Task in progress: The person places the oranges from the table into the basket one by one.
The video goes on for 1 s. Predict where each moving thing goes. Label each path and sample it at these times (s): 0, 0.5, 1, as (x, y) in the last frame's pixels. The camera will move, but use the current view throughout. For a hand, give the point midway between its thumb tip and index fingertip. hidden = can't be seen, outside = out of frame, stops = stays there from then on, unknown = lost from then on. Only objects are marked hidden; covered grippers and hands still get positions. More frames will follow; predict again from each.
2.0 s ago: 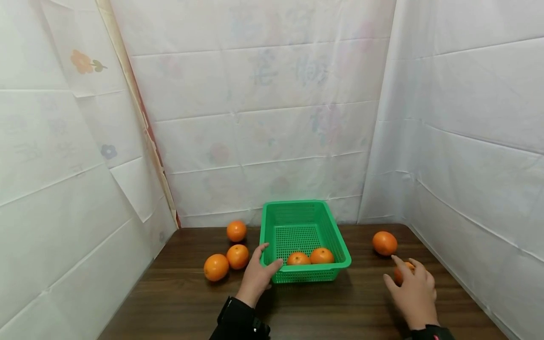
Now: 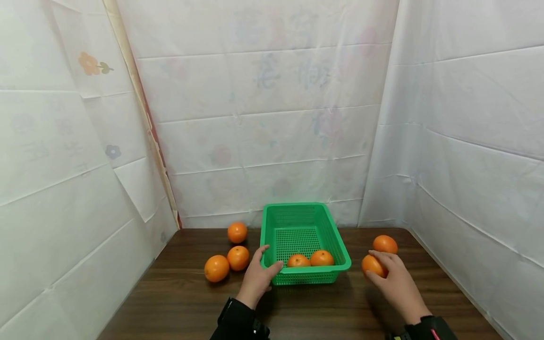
orange: (374, 266) (363, 255) (354, 249)
right hand: (361, 264) (350, 252) (340, 246)

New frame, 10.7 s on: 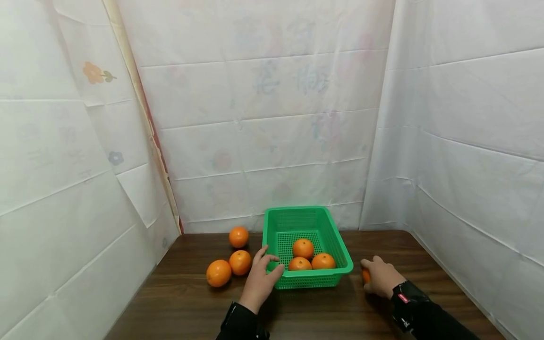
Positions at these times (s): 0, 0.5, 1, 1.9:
orange: (373, 276) (373, 281) (372, 265) (348, 242)
right hand: (356, 278) (356, 282) (356, 270) (334, 245)

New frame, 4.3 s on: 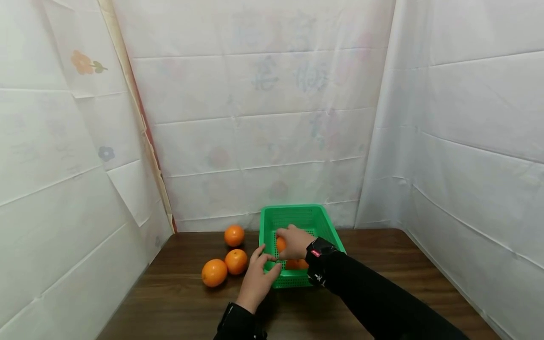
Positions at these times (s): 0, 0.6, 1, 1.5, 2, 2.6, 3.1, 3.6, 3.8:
orange: (286, 245) (280, 248) (277, 252) (277, 253) (277, 257) (278, 256) (282, 254) stops
right hand: (269, 250) (265, 252) (259, 255) (262, 255) (262, 256) (264, 258) (267, 248) (316, 242) unknown

